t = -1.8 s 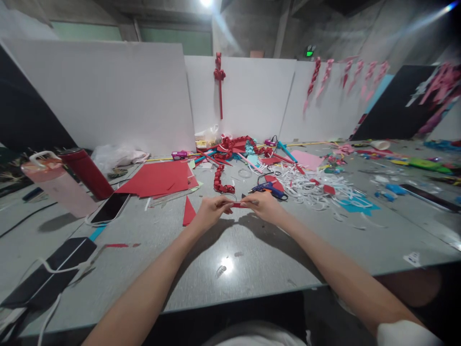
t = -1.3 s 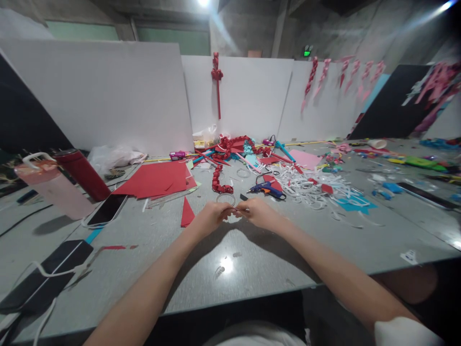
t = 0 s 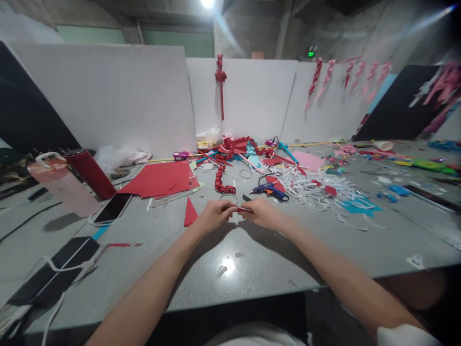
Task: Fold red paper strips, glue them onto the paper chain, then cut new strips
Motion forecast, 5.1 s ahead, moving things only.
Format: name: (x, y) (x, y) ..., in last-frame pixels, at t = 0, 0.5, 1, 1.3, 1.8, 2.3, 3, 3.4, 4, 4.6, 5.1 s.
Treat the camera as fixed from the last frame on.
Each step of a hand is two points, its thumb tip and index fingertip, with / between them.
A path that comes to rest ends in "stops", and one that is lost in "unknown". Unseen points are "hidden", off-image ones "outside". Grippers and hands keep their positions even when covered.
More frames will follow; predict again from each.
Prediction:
folded red paper strip: (238, 210) (236, 207) (232, 197) (237, 200) (234, 201) (238, 211) (235, 209) (237, 210) stops
left hand: (235, 209)/(235, 215) (229, 211)/(230, 217) (224, 202)/(219, 210) (230, 204)/(226, 211) (232, 204)/(232, 200) (234, 204)/(232, 205) (235, 201)/(235, 205) (236, 205)/(238, 208) stops
right hand: (242, 213)/(244, 218) (248, 210)/(246, 215) (262, 182)/(261, 188) (250, 190)/(251, 198) (246, 197)/(247, 201) (244, 204)/(241, 208) (239, 204)/(234, 204) (239, 206)/(235, 205) (239, 206)/(235, 207) stops

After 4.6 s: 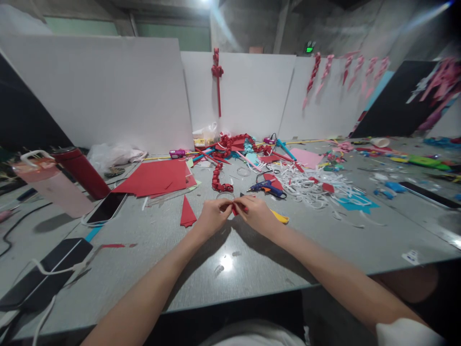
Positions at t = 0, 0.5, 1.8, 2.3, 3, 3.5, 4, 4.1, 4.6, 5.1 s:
folded red paper strip: (235, 210) (237, 209) (238, 210) (236, 211) (236, 212) (235, 212) (236, 210) (239, 208) (240, 204) (240, 197)
white tape backing strip: hidden hidden hidden hidden hidden hidden hidden hidden (245, 209) (246, 198)
left hand: (232, 206)/(237, 207) (232, 206)/(237, 208) (231, 208)/(237, 209) (231, 210)/(237, 208) (232, 212)/(237, 210) (233, 212)/(237, 211) (232, 208)/(237, 208) (232, 207)/(236, 207) (238, 201)/(238, 201) (244, 208)/(237, 218)
right hand: (236, 206)/(231, 206) (237, 205)/(233, 207) (236, 205)/(232, 208) (235, 204)/(233, 208) (235, 205)/(233, 210) (237, 207)/(235, 211) (237, 202)/(235, 205) (237, 202)/(234, 199) (249, 185)/(251, 191) (263, 173)/(256, 192)

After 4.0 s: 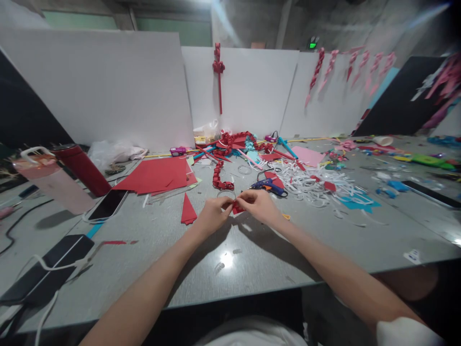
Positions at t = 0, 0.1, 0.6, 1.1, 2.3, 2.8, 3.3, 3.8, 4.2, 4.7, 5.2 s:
folded red paper strip: (237, 208) (239, 206) (240, 202) (241, 195) (229, 189) (227, 186) (227, 187) (228, 186) (233, 186) (236, 187) (237, 189)
white tape backing strip: hidden hidden (246, 207) (247, 196) (234, 186) (232, 183) (231, 184) (232, 183) (232, 188) (237, 187) (238, 188)
left hand: (233, 206)/(238, 206) (232, 205)/(237, 204) (239, 199)/(238, 199) (244, 206)/(237, 216) (241, 202)/(236, 207) (239, 201)/(235, 206) (239, 201)/(235, 206) (239, 201)/(236, 205) (241, 203)/(236, 209) (243, 208)/(239, 210) (240, 209)/(239, 210)
right hand: (238, 200)/(236, 203) (238, 200)/(235, 197) (250, 182)/(252, 189) (265, 171)/(257, 190) (234, 201)/(236, 206) (233, 202)/(236, 208) (235, 202)/(236, 208) (238, 203)/(236, 206) (236, 204)/(235, 209) (237, 207)/(235, 211) (239, 208)/(236, 213)

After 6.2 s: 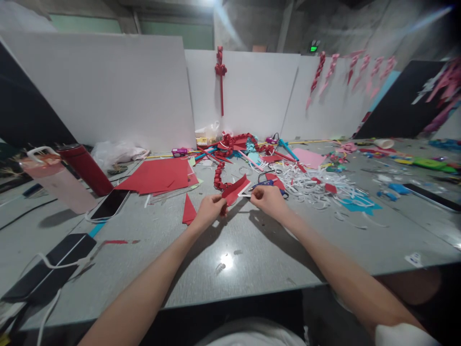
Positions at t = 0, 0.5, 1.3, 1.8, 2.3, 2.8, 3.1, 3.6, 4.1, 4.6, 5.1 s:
folded red paper strip: (233, 192) (231, 193) (238, 202) (238, 203) (237, 205) (237, 204) (237, 204) (238, 204) (238, 207) (236, 211) (228, 194)
white tape backing strip: (244, 193) (288, 181) hidden hidden hidden hidden hidden hidden hidden hidden hidden
left hand: (227, 202)/(227, 208) (222, 200)/(222, 207) (226, 206)/(219, 212) (226, 191)/(227, 200) (236, 212)/(238, 207) (234, 208)/(236, 206) (233, 207)/(235, 207) (230, 204)/(232, 205) (234, 206)/(236, 210) (232, 212)/(237, 214) (216, 197)/(216, 204)
right hand: (254, 198)/(253, 200) (292, 181)/(292, 183) (242, 216)/(235, 196) (242, 209)/(238, 205) (239, 209)/(236, 207) (244, 209)/(242, 207) (243, 207)/(243, 207) (248, 205)/(249, 208) (243, 207)/(244, 210) (239, 212)/(240, 213) (263, 195)/(260, 198)

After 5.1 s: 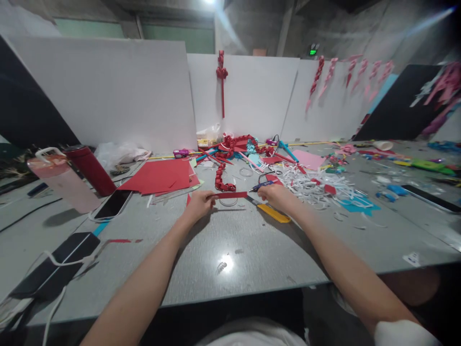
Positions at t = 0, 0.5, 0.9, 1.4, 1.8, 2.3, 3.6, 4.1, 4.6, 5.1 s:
folded red paper strip: (229, 195) (236, 211) (239, 201) (241, 204) (242, 204) (240, 203) (239, 204) (240, 199) (235, 194) (232, 191)
white tape backing strip: hidden hidden hidden hidden hidden hidden hidden (244, 196) (264, 184) hidden
left hand: (217, 198)/(217, 205) (244, 210)/(240, 219) (225, 188)/(228, 197) (234, 198)/(233, 205) (238, 202)/(238, 207) (236, 202)/(238, 205) (235, 206)/(240, 207) (230, 198)/(232, 201) (219, 196)/(221, 195) (217, 191)/(217, 190)
right hand: (264, 196)/(260, 199) (239, 207)/(237, 210) (247, 199)/(250, 206) (247, 202)/(250, 208) (242, 200)/(243, 206) (241, 201)/(236, 202) (241, 204)/(237, 206) (252, 194)/(250, 197) (278, 181)/(276, 183) (293, 183)/(284, 179)

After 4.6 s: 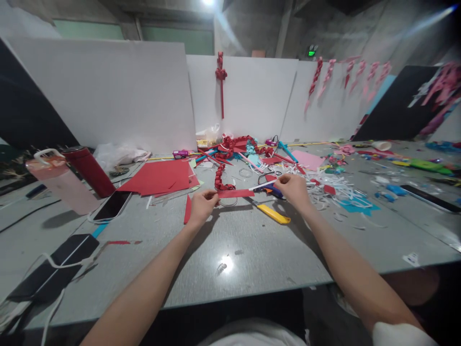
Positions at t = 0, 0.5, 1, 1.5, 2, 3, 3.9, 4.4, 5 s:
folded red paper strip: (235, 194) (232, 192) (239, 201) (237, 203) (237, 210) (237, 204) (235, 201) (237, 203) (237, 204)
left hand: (219, 196)/(220, 196) (217, 192)/(217, 191) (226, 198)/(226, 197) (224, 199)/(225, 190) (235, 215)/(233, 214) (232, 209)/(232, 207) (232, 206)/(231, 201) (235, 208)/(235, 201) (232, 207)/(233, 207)
right hand: (277, 182)/(275, 183) (292, 183)/(283, 179) (243, 208)/(241, 200) (243, 209)/(241, 204) (239, 215)/(241, 216) (245, 210)/(239, 205) (245, 204)/(241, 194) (240, 209)/(239, 207) (243, 206)/(244, 209)

